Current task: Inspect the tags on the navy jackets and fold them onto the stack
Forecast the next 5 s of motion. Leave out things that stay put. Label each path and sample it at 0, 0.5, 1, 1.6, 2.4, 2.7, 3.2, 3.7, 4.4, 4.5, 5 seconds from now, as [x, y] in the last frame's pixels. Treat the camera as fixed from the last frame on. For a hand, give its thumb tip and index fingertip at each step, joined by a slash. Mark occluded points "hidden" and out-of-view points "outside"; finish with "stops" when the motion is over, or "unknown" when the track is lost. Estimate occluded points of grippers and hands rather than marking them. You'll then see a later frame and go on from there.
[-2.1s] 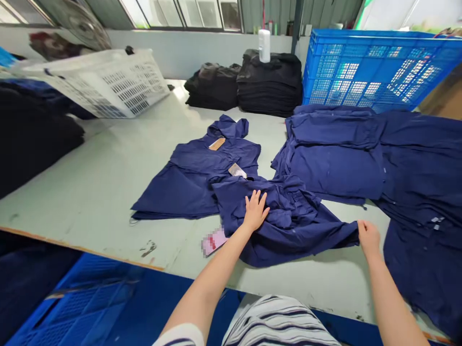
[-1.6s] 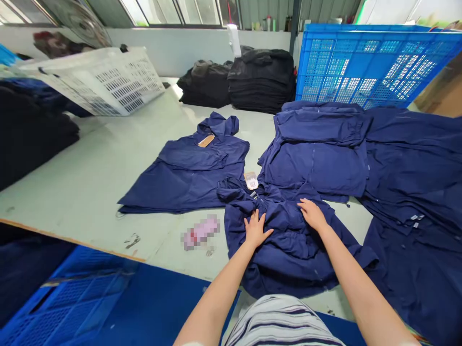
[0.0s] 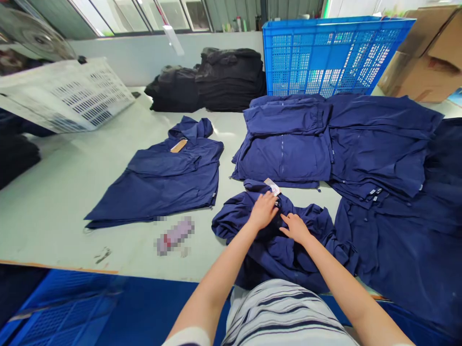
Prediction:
left hand: [272, 209]/[275, 198] [263, 234]/[256, 224] [279, 216]/[283, 212] [280, 222]/[282, 219] [279, 220]/[280, 216] [279, 228]/[283, 229] [281, 229]/[283, 228] [279, 219]/[280, 221] [280, 221]/[281, 224] [281, 221]/[280, 224] [277, 224]/[280, 220]
right hand: [282, 226]/[282, 214] [300, 219]/[300, 217] [287, 210]/[285, 210] [290, 226]/[287, 227] [287, 209]/[286, 212] [288, 198]/[288, 201] [292, 206]/[292, 212] [287, 220]/[289, 216] [287, 223]/[289, 219] [287, 223]/[289, 219] [291, 213]/[290, 209]

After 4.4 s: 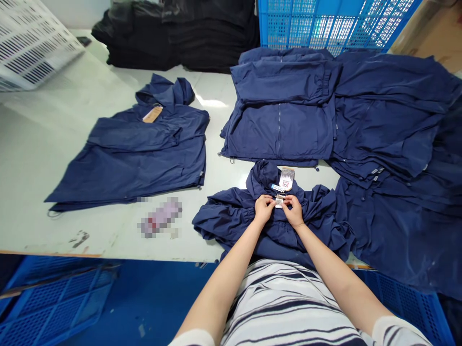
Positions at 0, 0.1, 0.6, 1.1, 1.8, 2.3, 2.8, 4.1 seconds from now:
navy hooded jacket: [276, 226] [276, 225] [277, 223] [279, 219] [273, 210] [274, 204] [268, 210] [272, 209]
left hand: [275, 201]/[275, 204] [275, 201]/[275, 204] [272, 205]/[275, 201] [269, 184]/[272, 184] [242, 159]/[244, 159] [250, 152]/[246, 138] [256, 205]/[247, 188] [265, 212]/[269, 197]
right hand: [282, 203]/[285, 199] [282, 203]/[285, 199] [287, 193]/[286, 190] [293, 186]/[286, 185] [300, 160]/[298, 161] [298, 150]/[297, 142] [288, 209]/[288, 195] [285, 213]/[289, 195]

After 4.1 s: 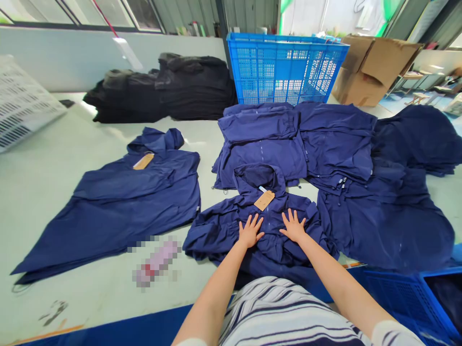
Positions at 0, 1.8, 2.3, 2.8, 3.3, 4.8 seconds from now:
left hand: [263, 233]/[264, 218] [238, 214]/[227, 213] [242, 220]/[239, 212] [233, 226]/[229, 219] [204, 234]/[206, 231] [217, 236]/[219, 231]
right hand: [281, 230]/[281, 213] [293, 218]/[291, 210] [292, 215]/[290, 206] [291, 216]/[291, 206] [263, 239]/[255, 227] [299, 198]/[301, 195]

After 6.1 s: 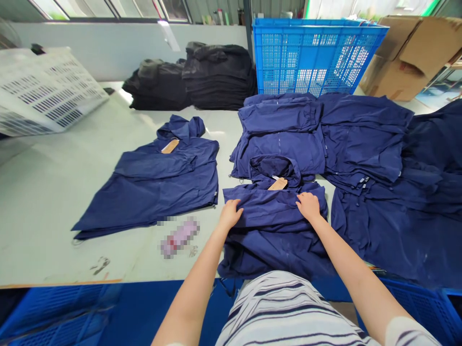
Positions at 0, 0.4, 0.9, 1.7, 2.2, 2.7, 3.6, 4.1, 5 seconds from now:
navy hooded jacket: [273, 221] [276, 218] [278, 211] [278, 219] [276, 228] [275, 217] [274, 230] [282, 219] [282, 218]
left hand: [242, 210]/[241, 202] [263, 207]/[257, 193] [264, 193]/[260, 183] [243, 250]/[244, 251] [236, 266]/[242, 259] unknown
right hand: [297, 203]/[297, 198] [295, 203]/[297, 193] [296, 190]/[297, 184] [298, 235]/[294, 230] [313, 281]/[311, 263] [320, 248]/[313, 233] [294, 249]/[291, 232] [298, 204]/[295, 198] [298, 203]/[299, 184]

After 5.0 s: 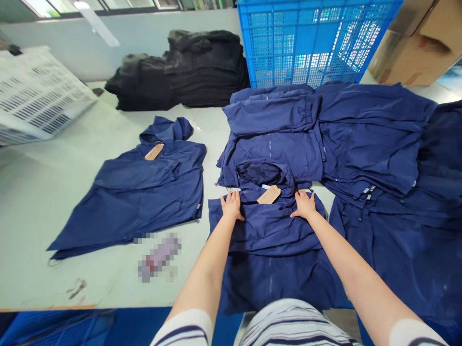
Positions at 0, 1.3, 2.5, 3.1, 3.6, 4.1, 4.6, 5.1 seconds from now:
navy hooded jacket: [270, 238] outside [431, 223] outside [327, 235] stops
left hand: [243, 218]/[241, 192] [315, 217]/[334, 214] [391, 198]/[395, 174] [331, 210]/[341, 196] [253, 232]/[261, 221] [198, 241]/[204, 232] [197, 219]/[190, 210] [165, 200]/[175, 194]
right hand: [291, 215]/[294, 193] outside [426, 191]/[433, 187] [393, 201]/[396, 188] [292, 224]/[291, 210] [250, 233]/[249, 227] [251, 231]/[248, 223] [251, 231]/[249, 222]

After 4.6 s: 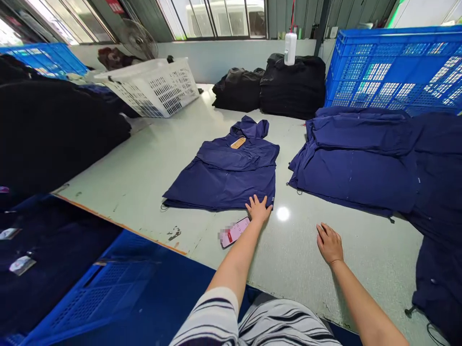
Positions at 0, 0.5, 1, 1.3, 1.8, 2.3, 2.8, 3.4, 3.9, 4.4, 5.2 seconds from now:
navy hooded jacket: [230, 170] [231, 171] [264, 197] [264, 196] [311, 214] [355, 254] [350, 257] [350, 264] [328, 262] [331, 262] [336, 269]
left hand: [271, 206]/[265, 197] [274, 181]/[279, 178] [297, 230]/[300, 221] [282, 223]/[287, 214] [323, 221]/[318, 210] [284, 205]/[282, 204] [338, 231]/[332, 218] [328, 241]/[324, 225] [309, 239]/[305, 215] [325, 248]/[317, 238] [329, 245]/[336, 238]
right hand: [319, 236]/[315, 227] [319, 236]/[316, 226] [336, 212]/[331, 211] [308, 199]/[313, 191] [403, 236]/[395, 228] [413, 258]/[402, 247] [354, 267]/[358, 253] [421, 240]/[422, 227] [352, 259]/[353, 244] [356, 239]/[347, 232] [360, 248]/[357, 235]

